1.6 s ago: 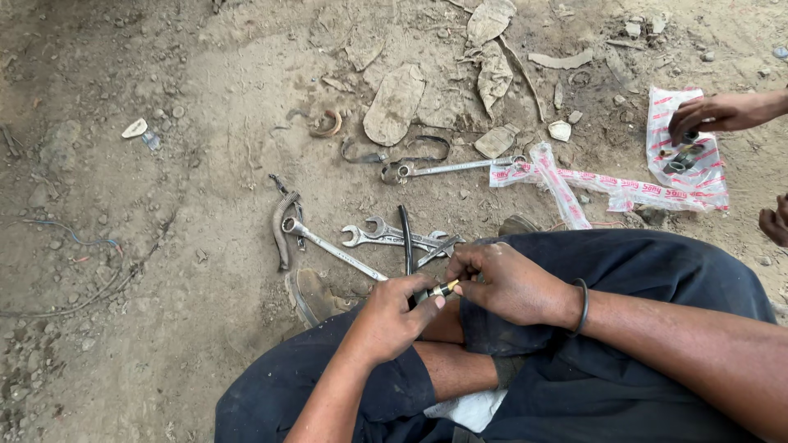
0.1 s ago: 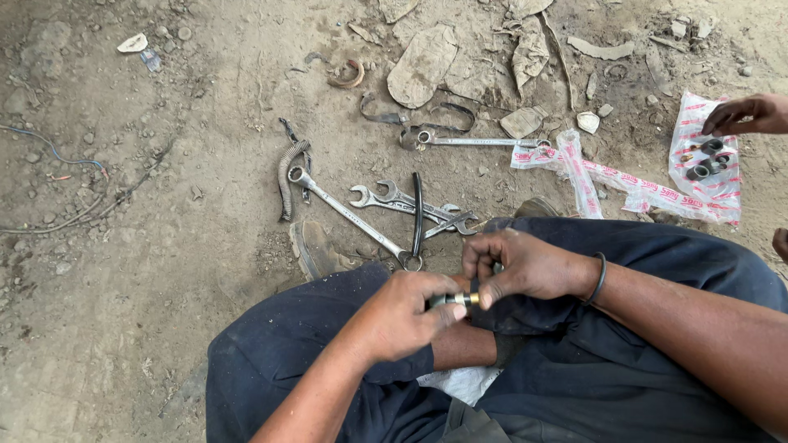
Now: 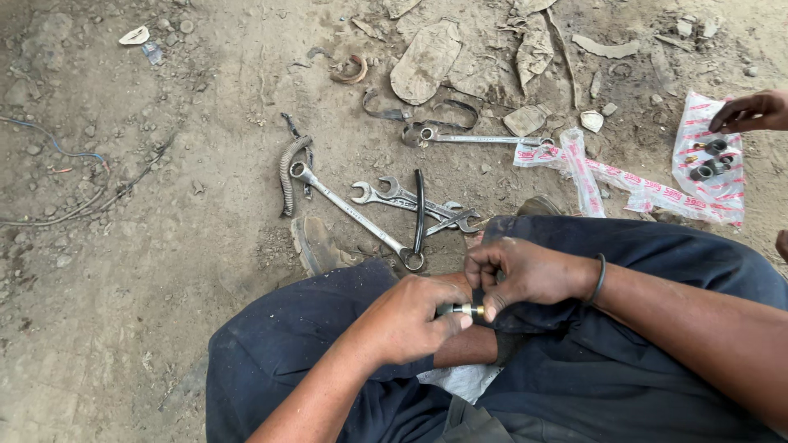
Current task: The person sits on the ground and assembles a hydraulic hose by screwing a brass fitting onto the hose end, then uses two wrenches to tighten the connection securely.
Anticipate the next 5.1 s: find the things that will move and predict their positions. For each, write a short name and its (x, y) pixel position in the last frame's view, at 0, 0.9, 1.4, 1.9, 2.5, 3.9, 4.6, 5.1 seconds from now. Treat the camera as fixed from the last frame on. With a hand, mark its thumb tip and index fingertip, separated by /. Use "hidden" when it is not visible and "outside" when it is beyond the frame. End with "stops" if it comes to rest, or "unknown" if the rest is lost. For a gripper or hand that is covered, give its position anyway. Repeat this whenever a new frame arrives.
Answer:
black hydraulic hose with hex nut and brass end: (447, 309) (426, 307) (414, 279) (430, 266) (454, 283) (469, 294) stops
small brass insert fitting: (478, 310) (459, 308) hidden hidden hidden hidden hidden hidden
grey steel threaded adapter: hidden hidden hidden (486, 258) (490, 268) (495, 280) stops
left hand: (467, 320)/(467, 307) (444, 323)/(445, 311) (435, 294)/(440, 273) (449, 273)/(446, 261) (470, 290)/(458, 259) (486, 301)/(477, 282) (492, 305)/(475, 286) (486, 306)/(470, 286)
right hand: (482, 317)/(476, 288) (459, 321)/(448, 309) (454, 287)/(425, 253) (493, 275)/(465, 238) (489, 278)/(480, 266) (493, 284)/(484, 284) stops

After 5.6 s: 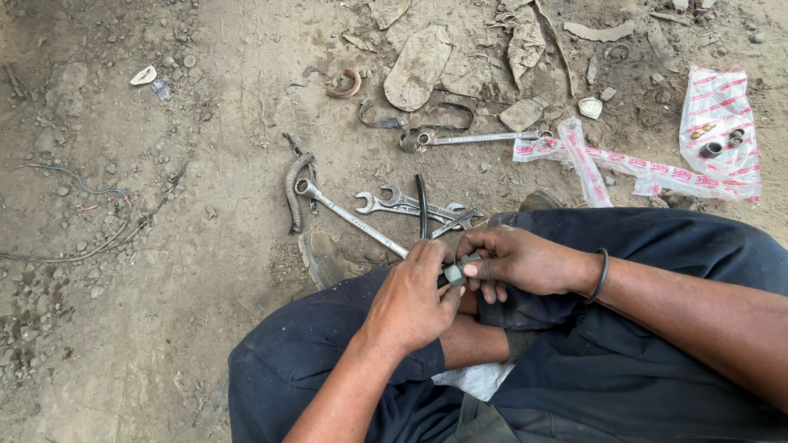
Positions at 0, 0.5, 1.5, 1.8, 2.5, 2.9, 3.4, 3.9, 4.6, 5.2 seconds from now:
left hand: (456, 290)/(442, 250) (453, 287)/(440, 264) (461, 289)/(443, 250) (460, 280)/(446, 253) (462, 281)/(445, 253) (465, 284)/(445, 253) (466, 288)/(439, 252) (471, 284)/(442, 260) (463, 279)/(440, 273) (458, 273)/(439, 258)

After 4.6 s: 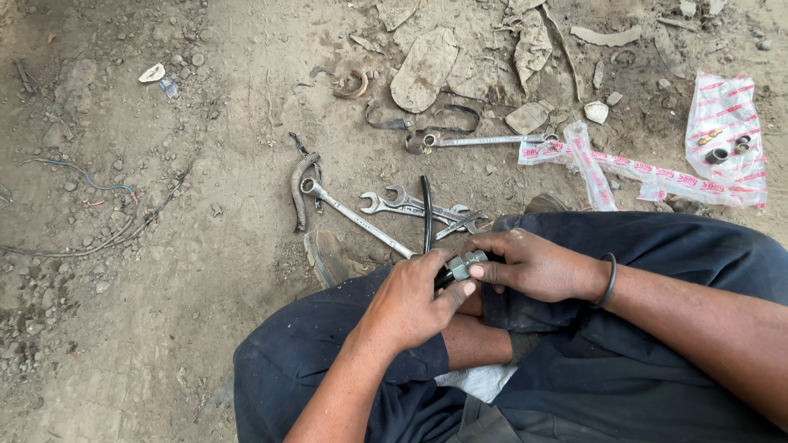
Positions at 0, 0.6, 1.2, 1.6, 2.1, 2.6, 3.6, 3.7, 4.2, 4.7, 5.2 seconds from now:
black hydraulic hose with hex nut and brass end: (443, 278) (443, 276) (458, 274) (452, 270) (459, 272) (441, 272) (450, 271) (450, 263) (413, 145) (363, 153) (378, 176)
grey steel threaded adapter: (474, 258) (471, 259) (478, 260) (477, 256) (475, 259) (474, 262) (471, 265) (471, 256) (428, 143) (380, 144) (393, 172)
short plain black hose piece: (428, 214) (428, 214) (428, 214) (428, 214) (428, 214) (428, 214) (428, 214) (428, 214) (428, 214) (428, 214) (453, 167)
left hand: (467, 286)/(444, 279) (462, 280)/(444, 265) (470, 285)/(452, 272) (477, 278)/(449, 276) (472, 283)/(453, 268) (446, 286)/(435, 278) (472, 282)/(449, 266) (470, 273)/(448, 260) (429, 155)/(417, 141) (374, 157)/(362, 146) (388, 183)/(382, 177)
right hand: (469, 271)/(463, 262) (466, 267)/(462, 263) (470, 264)/(475, 272) (470, 260)/(470, 261) (465, 255)/(462, 267) (464, 249)/(476, 266) (461, 255)/(464, 270) (461, 245)/(469, 264) (419, 128)/(425, 148) (405, 163)/(419, 146) (444, 151)/(433, 137)

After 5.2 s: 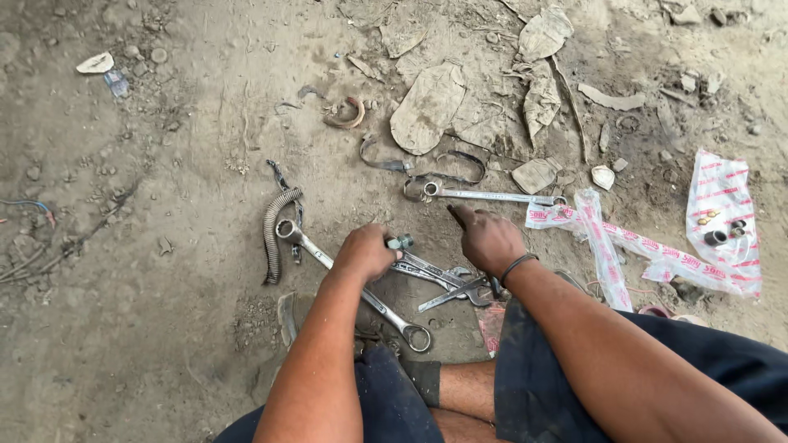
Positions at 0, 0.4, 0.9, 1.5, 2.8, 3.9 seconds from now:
black hydraulic hose with hex nut and brass end: (387, 245) (380, 243) (370, 242) (383, 251) (360, 230) (351, 230)
grey steel threaded adapter: (405, 241) (399, 240) (394, 236) (403, 249) (382, 225) (378, 224)
short plain black hose piece: (468, 234) (491, 251) stops
double open-end wrench: (437, 273) (414, 265) (425, 250) (434, 252) (428, 254) (395, 289)
left hand: (400, 256)/(391, 245) (394, 254)/(381, 245) (386, 250)/(375, 241) (396, 258)/(389, 257) (376, 234)/(372, 232) (370, 229)/(362, 226)
right hand: (471, 227)/(457, 207) (418, 273)/(426, 263) (442, 256)/(439, 251) (411, 242)/(414, 249) (414, 261)/(426, 253) (379, 282)/(379, 283)

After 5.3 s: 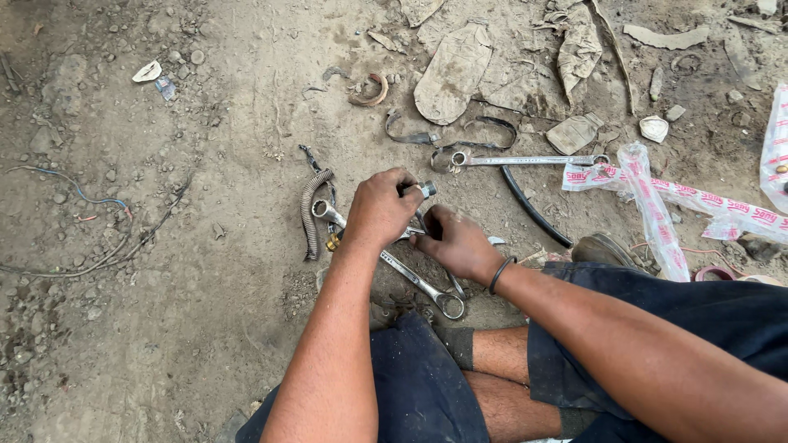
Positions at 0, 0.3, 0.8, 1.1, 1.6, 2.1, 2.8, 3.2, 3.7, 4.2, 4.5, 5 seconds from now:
black hydraulic hose with hex nut and brass end: (398, 197) (397, 196) (397, 194) (395, 191) (401, 193) (380, 209) (384, 212) (386, 212) (386, 205) (406, 199) (419, 196) (424, 185)
grey steel threaded adapter: (428, 188) (430, 187) (432, 186) (426, 184) (434, 189) (477, 204) (474, 208) (474, 208) (475, 213) (477, 213) (482, 211) (478, 218)
large offset ring spanner: (389, 258) (389, 258) (386, 257) (428, 283) (619, 236) (515, 153) (491, 176) (491, 178) (493, 184) (496, 190) (500, 190) (492, 201)
double open-end wrench: (436, 247) (431, 240) (431, 237) (430, 245) (436, 250) (448, 254) (451, 254) (451, 255) (453, 257) (454, 255) (458, 256) (459, 242)
left hand: (418, 194)/(414, 188) (421, 192)/(416, 190) (423, 189)/(416, 183) (417, 189)/(412, 186) (423, 193)/(419, 188) (467, 213)/(465, 202) (465, 208)/(461, 178) (467, 204)/(459, 183) (444, 211)/(459, 189) (450, 202)/(444, 168) (455, 214)/(445, 187) (500, 248)/(455, 184)
right hand: (417, 239)/(435, 234) (413, 281)/(409, 270) (405, 280)/(405, 264) (474, 299)/(467, 293) (687, 232)/(633, 244) (485, 175)/(493, 177) (476, 214)/(491, 206) (472, 215)/(479, 201) (478, 221)/(480, 203) (476, 218)/(471, 194) (482, 219)/(499, 213) (478, 228)/(493, 206)

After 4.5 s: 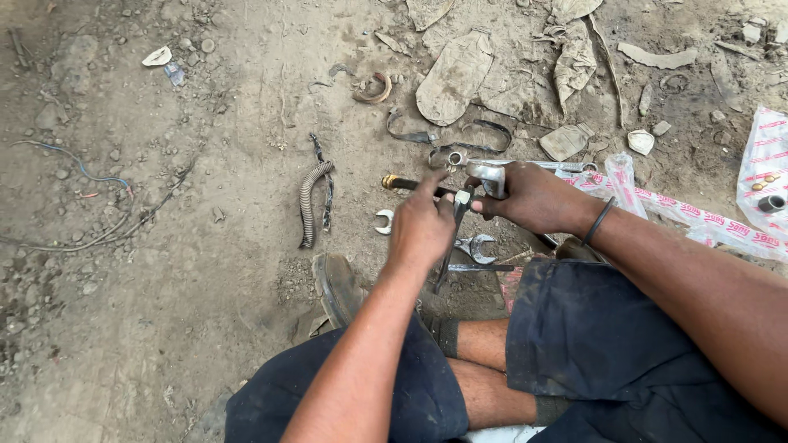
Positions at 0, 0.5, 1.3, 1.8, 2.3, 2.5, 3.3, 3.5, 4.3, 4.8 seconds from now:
grey steel threaded adapter: (474, 202) (470, 208) (459, 209) (459, 212) (465, 214) (469, 215) (466, 211) (466, 209) (460, 211) (457, 209)
large offset ring spanner: (491, 182) (484, 192) (553, 114) (607, 147) (608, 134) (601, 133) (578, 122) (570, 121) (553, 122) (541, 123)
double open-end wrench: (449, 245) (451, 230) (440, 228) (441, 234) stops
left hand: (448, 205)/(440, 179) (490, 236)/(449, 175) (474, 219)/(438, 180) (476, 223)/(442, 182) (480, 227)/(449, 181) (480, 229)/(452, 183) (471, 223)/(452, 180) (463, 218)/(451, 181) (481, 232)/(450, 184) (479, 228)/(448, 183)
right hand: (473, 209)/(490, 205) (470, 217)/(485, 198) (494, 136)/(497, 136) outside/(668, 49) outside/(712, 13) outside/(704, 2) outside/(655, 11) outside/(647, 1) outside/(621, 9) outside/(598, 15)

